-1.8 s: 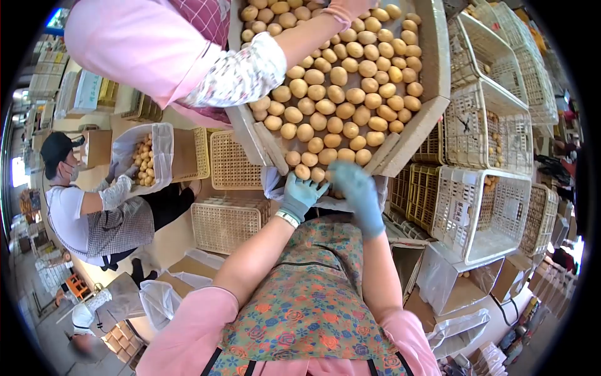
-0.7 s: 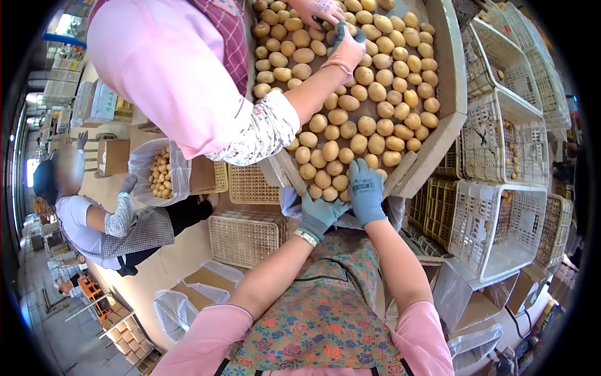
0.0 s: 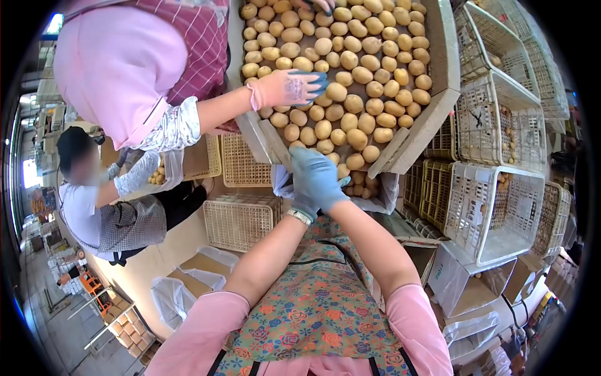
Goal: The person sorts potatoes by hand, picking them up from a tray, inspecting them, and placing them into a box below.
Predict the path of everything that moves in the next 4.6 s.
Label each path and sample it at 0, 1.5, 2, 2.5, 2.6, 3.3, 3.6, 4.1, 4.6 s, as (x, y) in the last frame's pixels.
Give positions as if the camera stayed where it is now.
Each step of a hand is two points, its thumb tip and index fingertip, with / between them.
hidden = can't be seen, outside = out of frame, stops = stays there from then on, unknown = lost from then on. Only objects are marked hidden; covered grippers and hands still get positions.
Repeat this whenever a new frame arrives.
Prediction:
yellow potato: hidden hidden hidden hidden hidden (322, 140) (470, 72) hidden hidden
left hand: (300, 163)/(321, 155) (309, 168)/(321, 154) (302, 162)/(321, 155) (300, 161)/(323, 151) (300, 162)/(323, 152) (305, 158)/(324, 148) (340, 170)/(330, 147) (304, 162)/(329, 152) (312, 162)/(332, 151)
right hand: (297, 166)/(293, 151) (314, 186)/(313, 165) (341, 144)/(355, 122) (310, 139)/(309, 119) (307, 130)/(307, 114) (312, 157)/(312, 139) (450, 98)/(437, 79) (318, 108)/(317, 99) (340, 133)/(330, 123)

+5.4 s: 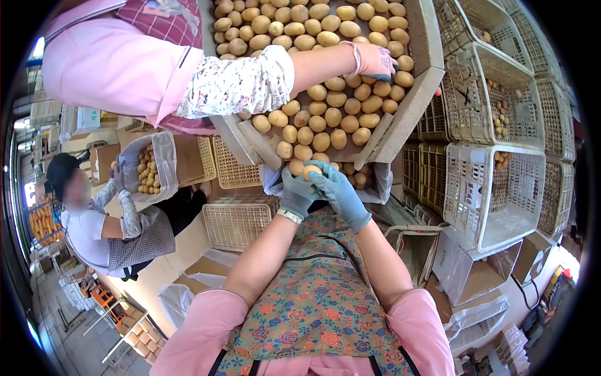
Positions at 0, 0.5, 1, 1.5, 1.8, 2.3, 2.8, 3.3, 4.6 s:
yellow potato: (312, 172) (394, 132) hidden hidden hidden hidden hidden hidden hidden
yellow potato: hidden hidden hidden (322, 179) (340, 209) (375, 224) hidden hidden hidden
left hand: (294, 164)/(315, 158) (287, 156)/(311, 144) (293, 162)/(304, 148) (294, 158)/(309, 150) (305, 160)/(319, 150) (294, 153)/(312, 140) (282, 155)/(304, 141) stops
right hand: (312, 176)/(307, 165) (396, 148)/(385, 137) (290, 145)/(293, 132) (315, 190)/(317, 168) (331, 223)/(337, 196) (374, 232)/(377, 223) (385, 119)/(374, 96) (370, 118)/(355, 93) (344, 207)/(333, 197)

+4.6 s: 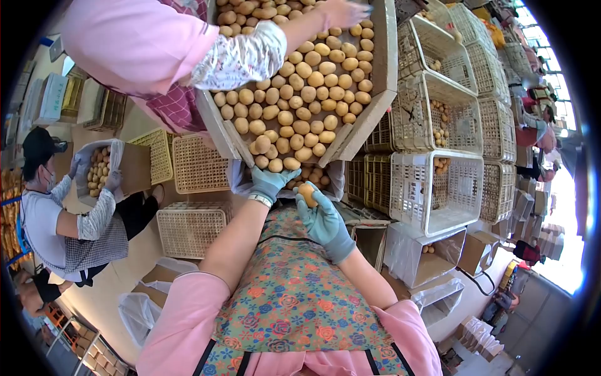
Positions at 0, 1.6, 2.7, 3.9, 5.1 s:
yellow potato: (307, 195) (416, 130) hidden hidden hidden
left hand: (255, 152)/(275, 145) (259, 147)/(282, 141) (262, 163)/(271, 155) (259, 159)/(277, 148) (275, 156)/(295, 151)
right hand: (319, 191)/(308, 185) (422, 133)/(420, 135) (289, 162)/(289, 143) (322, 160)/(323, 146) (321, 180)/(300, 176)

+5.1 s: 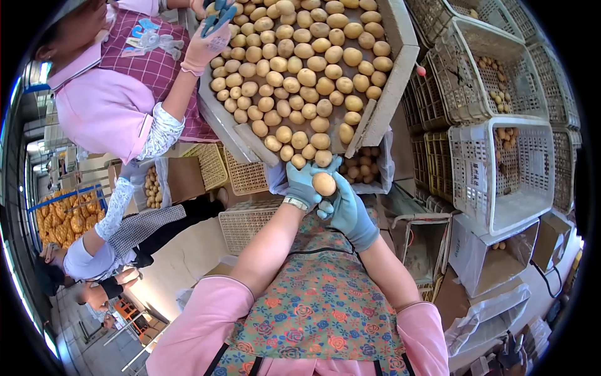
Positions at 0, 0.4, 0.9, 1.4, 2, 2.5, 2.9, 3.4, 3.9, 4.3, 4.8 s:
yellow potato: (324, 183) (429, 247) hidden hidden hidden hidden hidden hidden hidden hidden hidden
yellow potato: hidden hidden hidden hidden hidden (320, 141) (344, 192) (427, 256) hidden hidden hidden
left hand: (294, 152)/(320, 142) (292, 148)/(312, 136) (284, 158)/(304, 148) (286, 155)/(309, 143) (286, 155)/(311, 147) (296, 157)/(314, 145) (304, 160)/(323, 150) (292, 150)/(313, 139) (283, 158)/(299, 147) (286, 156)/(305, 146) (286, 154)/(306, 146)
right hand: (338, 174)/(316, 172) (434, 246)/(425, 242) (292, 131)/(290, 119) (422, 108)/(430, 98) (328, 125)/(323, 112) (321, 147)/(324, 125) (362, 186)/(339, 181) (420, 246)/(414, 240) (264, 138)/(253, 127) (304, 121)/(295, 106) (291, 145)/(289, 117)

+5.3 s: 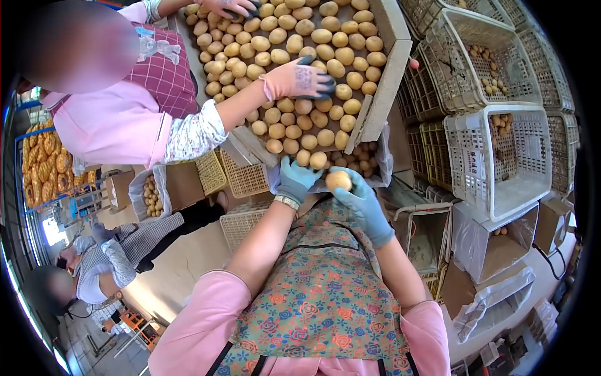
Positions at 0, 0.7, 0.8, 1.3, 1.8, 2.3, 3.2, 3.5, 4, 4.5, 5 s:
yellow potato: hidden hidden hidden hidden hidden hidden (289, 86) (298, 113) (317, 183) (348, 226) (450, 239)
yellow potato: hidden hidden hidden hidden hidden hidden hidden hidden (312, 158) (341, 196) (461, 214)
left hand: (288, 152)/(305, 146) (282, 145)/(301, 136) (281, 143)/(299, 134) (283, 151)/(303, 142) (286, 147)/(307, 138) (285, 156)/(297, 148) (281, 152)/(303, 142) (282, 153)/(304, 143) (283, 151)/(313, 143) (284, 149)/(308, 140) (288, 144)/(307, 137)
right hand: (338, 191)/(337, 171) (254, 151)/(244, 138) (257, 146)/(248, 132) (283, 132)/(302, 105) (349, 125)/(345, 113) (310, 74)/(312, 53) (293, 84)/(275, 69) (282, 90)/(277, 79) (341, 152)/(314, 136) (362, 189)/(329, 187) (476, 218)/(460, 202)

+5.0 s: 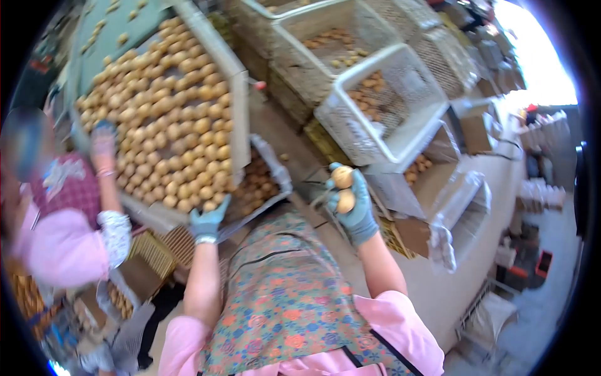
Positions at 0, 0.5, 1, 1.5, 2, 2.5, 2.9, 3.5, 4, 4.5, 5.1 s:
yellow potato: (343, 177) (368, 168) hidden hidden hidden hidden hidden hidden hidden hidden hidden
yellow potato: hidden hidden hidden (169, 135) (170, 136) (185, 182) (194, 183) (209, 185) (291, 198) (258, 164) (270, 234)
yellow potato: hidden hidden hidden hidden hidden (173, 148) (185, 144) (184, 176) hidden hidden hidden
left hand: (193, 201)/(205, 188) (192, 202)/(203, 189) (192, 208)/(202, 191) (194, 215)/(207, 197) (191, 212)/(208, 196) (192, 211)/(209, 193) (193, 212)/(210, 199) (192, 211)/(208, 195) (192, 208)/(206, 190) stops
right hand: (357, 172)/(337, 169) (379, 161)/(372, 161) (242, 63)/(236, 59) (181, 187)/(172, 177) (173, 139)/(166, 131) (186, 163)/(179, 174) (190, 135)/(182, 132) (203, 164)/(189, 165) (285, 185)/(283, 189) (270, 130)/(241, 139) (278, 208)/(254, 218)

